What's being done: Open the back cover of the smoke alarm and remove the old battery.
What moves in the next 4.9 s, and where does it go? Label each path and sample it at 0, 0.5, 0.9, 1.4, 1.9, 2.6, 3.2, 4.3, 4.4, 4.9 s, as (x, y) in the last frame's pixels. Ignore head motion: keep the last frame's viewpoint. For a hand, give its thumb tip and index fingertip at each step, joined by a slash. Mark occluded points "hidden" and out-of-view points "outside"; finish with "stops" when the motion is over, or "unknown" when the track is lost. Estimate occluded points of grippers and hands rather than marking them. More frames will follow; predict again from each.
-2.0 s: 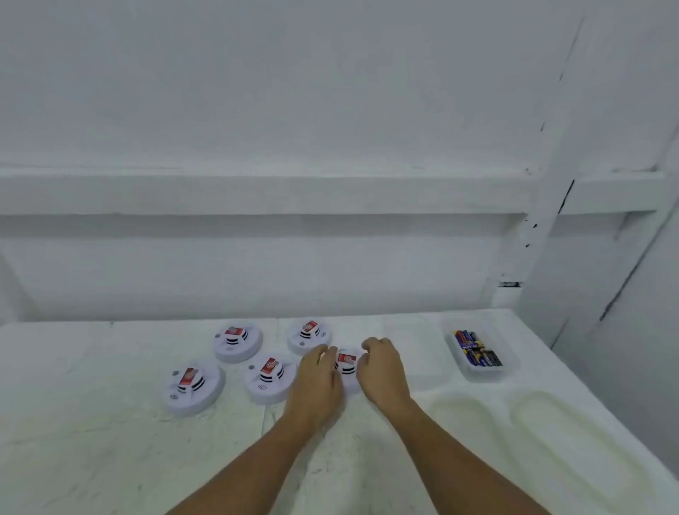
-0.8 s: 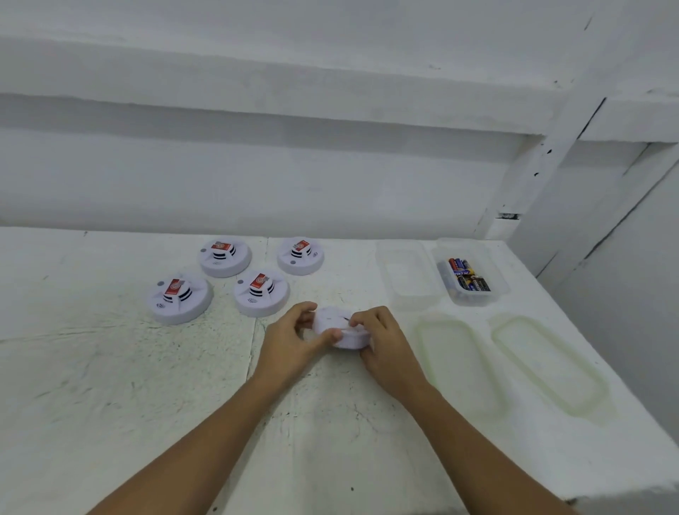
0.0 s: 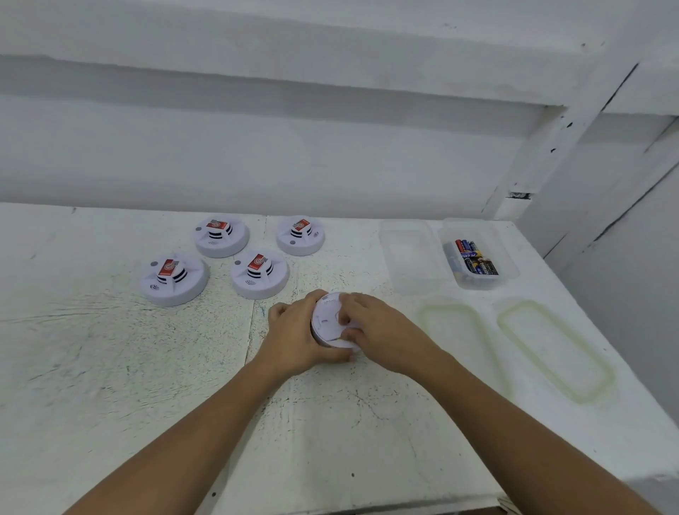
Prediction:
white round smoke alarm: (335, 321) (336, 321) (330, 324) (318, 328) stops
white back cover plate: (335, 319) (335, 317) (324, 310) (340, 270) (340, 272) (351, 275) stops
red battery: hidden hidden hidden (334, 318) (334, 318) (364, 273) (385, 240) (389, 246) stops
left hand: (360, 352)/(340, 301) (358, 356)/(336, 301) (350, 355)/(328, 308) (339, 364)/(316, 311) (343, 362)/(310, 288) (343, 348)/(319, 294) (342, 350)/(313, 288) (344, 351)/(313, 282) (347, 353)/(313, 284) (344, 352)/(313, 288)
right hand: (346, 322)/(345, 318) (347, 330)/(340, 317) (336, 321)/(334, 296) (352, 270)/(348, 254) (350, 272)/(344, 274) (329, 303)/(330, 303) (383, 232)/(386, 222) (415, 223)/(410, 226) (407, 223)/(402, 225) (334, 317)/(331, 318)

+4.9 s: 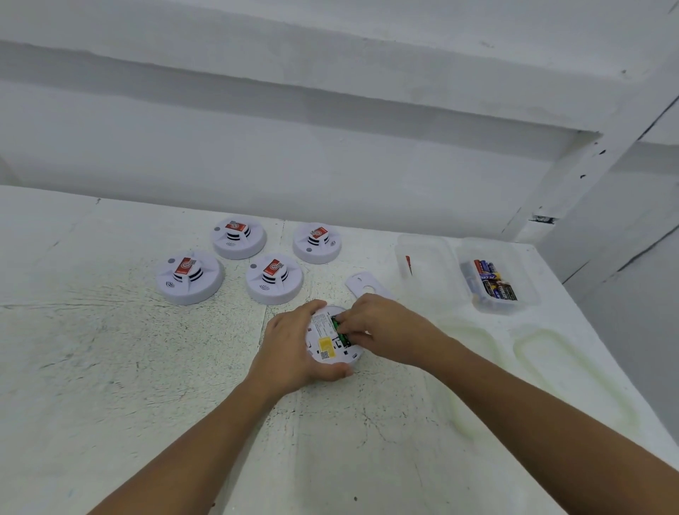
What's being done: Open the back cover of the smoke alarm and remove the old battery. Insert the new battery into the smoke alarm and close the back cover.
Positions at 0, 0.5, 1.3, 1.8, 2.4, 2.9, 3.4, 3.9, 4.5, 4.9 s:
white round smoke alarm: (333, 337) (333, 336) (332, 337) (334, 336) (337, 336) (349, 324) stops
green battery: (341, 331) (339, 331) (342, 335) (350, 335) (404, 281) (422, 261) (412, 266) stops
left hand: (355, 369)/(328, 299) (353, 370)/(327, 300) (353, 368)/(326, 302) (352, 366)/(327, 302) (354, 366)/(326, 298) (368, 348)/(336, 288) stops
right hand: (347, 331)/(344, 332) (346, 335)/(350, 336) (355, 340)/(338, 331) (363, 334)/(343, 331) (399, 268)/(399, 269) (423, 262)/(420, 260) (420, 259)/(424, 255) (427, 255)/(418, 255) (501, 270)/(505, 270) (493, 276)/(490, 280)

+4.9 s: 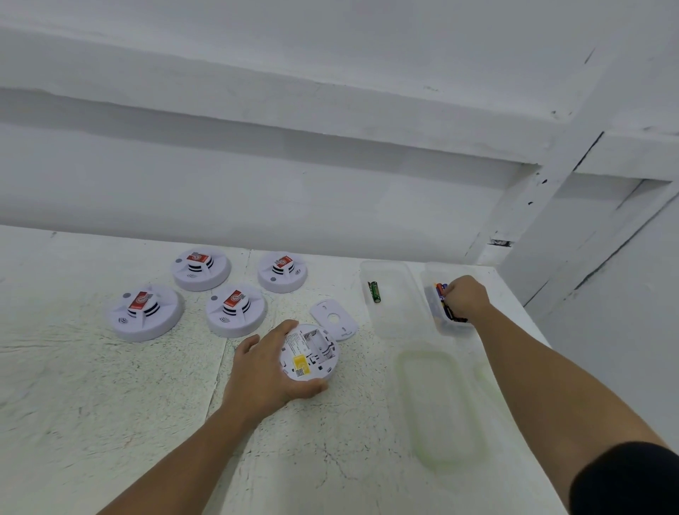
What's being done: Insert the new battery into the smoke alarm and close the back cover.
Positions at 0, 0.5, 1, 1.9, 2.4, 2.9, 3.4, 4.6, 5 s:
blue and yellow battery: hidden (440, 271) (327, 330) (313, 346) (312, 347) (312, 347) (312, 346) (315, 353) (315, 353)
right hand: (453, 300)/(451, 303) (444, 275)/(445, 273) (327, 330)/(319, 323) (322, 352)/(312, 343) (323, 354)/(314, 341) (325, 358)/(313, 344) (326, 357)/(311, 350) (454, 316)/(453, 311) (462, 273)/(451, 266)

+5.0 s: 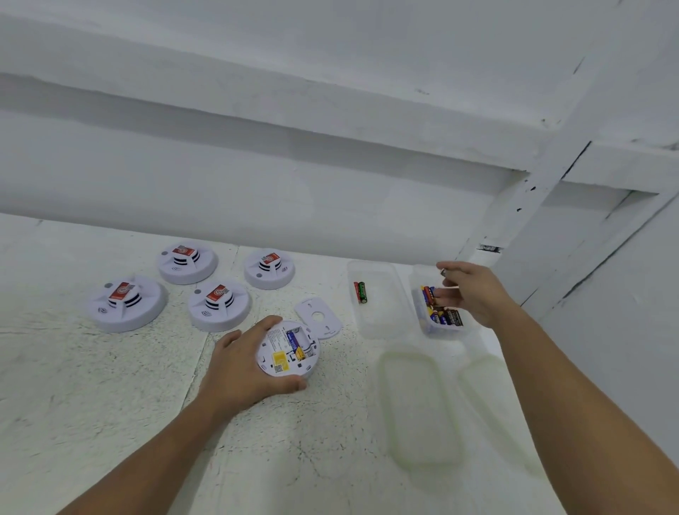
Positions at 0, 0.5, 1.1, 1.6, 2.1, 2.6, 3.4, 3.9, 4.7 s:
white round smoke alarm: (287, 350) (287, 355) (286, 355) (288, 355) (288, 354) (288, 354) (287, 357) (283, 359) (278, 362)
white back cover plate: (317, 317) (317, 317) (317, 317) (317, 317) (317, 317) (317, 317) (304, 309) (300, 302) (278, 356)
black battery: (443, 273) (341, 297) (302, 331) (301, 339) (300, 350) (301, 349) (300, 351) (300, 351) hidden
left hand: (307, 382)/(280, 315) (304, 381)/(284, 319) (303, 381)/(282, 320) (305, 373)/(279, 318) (305, 375)/(280, 319) (305, 376)/(281, 319) (300, 381)/(283, 323) (303, 398)/(279, 321) (287, 402)/(277, 336)
right hand: (447, 275)/(436, 268) (335, 290)/(331, 300) (291, 340)/(301, 330) (289, 340)/(296, 335) (295, 331)/(299, 336) (296, 334)/(295, 337) (305, 319)/(318, 314) (293, 299)/(300, 306) (293, 368)/(289, 356)

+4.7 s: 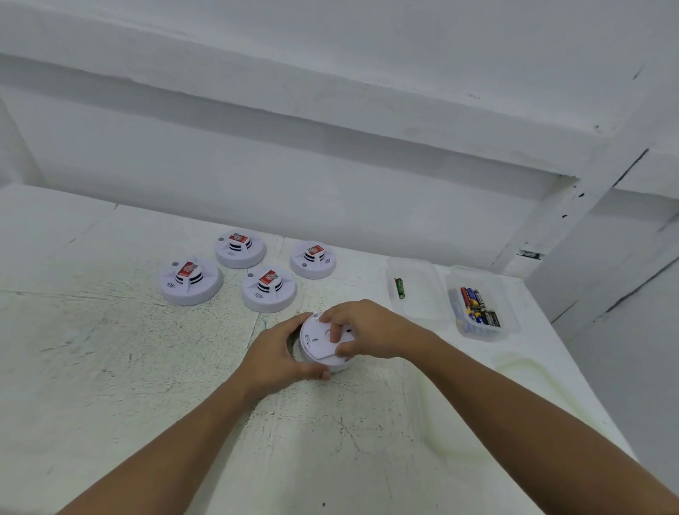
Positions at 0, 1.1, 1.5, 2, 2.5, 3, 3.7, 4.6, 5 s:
white round smoke alarm: (326, 342) (324, 341) (324, 341) (323, 340) (330, 341) (332, 323) (337, 332) stops
left hand: (333, 378)/(326, 319) (334, 379)/(327, 318) (335, 379)/(327, 319) (335, 379)/(327, 321) (337, 375)/(327, 324) (310, 327)/(318, 308) (313, 333)/(318, 316) stops
right hand: (338, 349)/(335, 338) (329, 347)/(312, 333) (326, 347)/(311, 332) (326, 346)/(311, 331) (341, 367)/(333, 332) (351, 322)/(347, 307) (360, 327)/(351, 322) (364, 332)/(355, 323) (362, 337)/(353, 319)

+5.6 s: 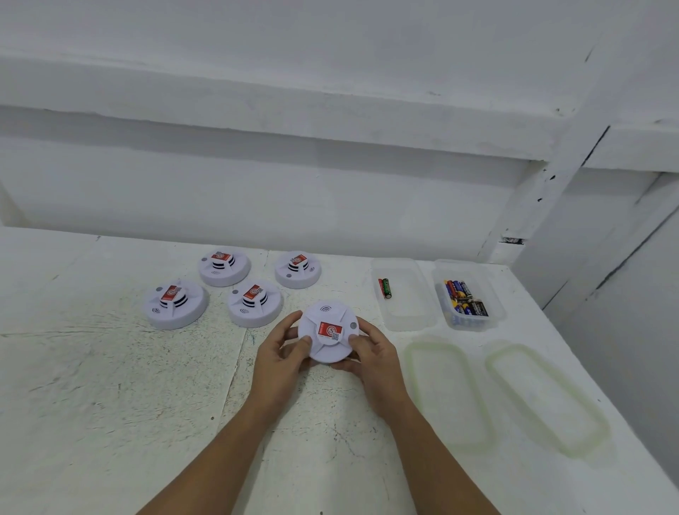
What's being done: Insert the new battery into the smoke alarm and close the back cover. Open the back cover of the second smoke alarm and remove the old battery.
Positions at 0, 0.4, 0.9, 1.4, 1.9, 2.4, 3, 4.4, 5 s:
white round smoke alarm: (328, 331) (327, 332) (327, 333) (327, 333) (328, 334) (327, 335) (328, 315) (324, 298) (324, 298)
white round smoke alarm: (255, 302) (255, 302) (255, 302) (255, 302) (255, 302) (255, 302) (255, 302) (251, 300) (269, 314)
left hand: (308, 340)/(307, 314) (308, 343)/(306, 315) (309, 342)/(307, 315) (309, 343)/(307, 316) (309, 343)/(307, 317) (308, 346)/(307, 318) (310, 318)/(307, 304) (243, 304)/(231, 288) (254, 304)/(246, 282)
right hand: (351, 337)/(343, 316) (349, 335)/(350, 311) (349, 337)/(349, 312) (347, 338)/(349, 314) (347, 339)/(348, 315) (347, 341)/(348, 316) (336, 328)/(349, 298) (273, 304)/(275, 300) (298, 304)/(300, 310)

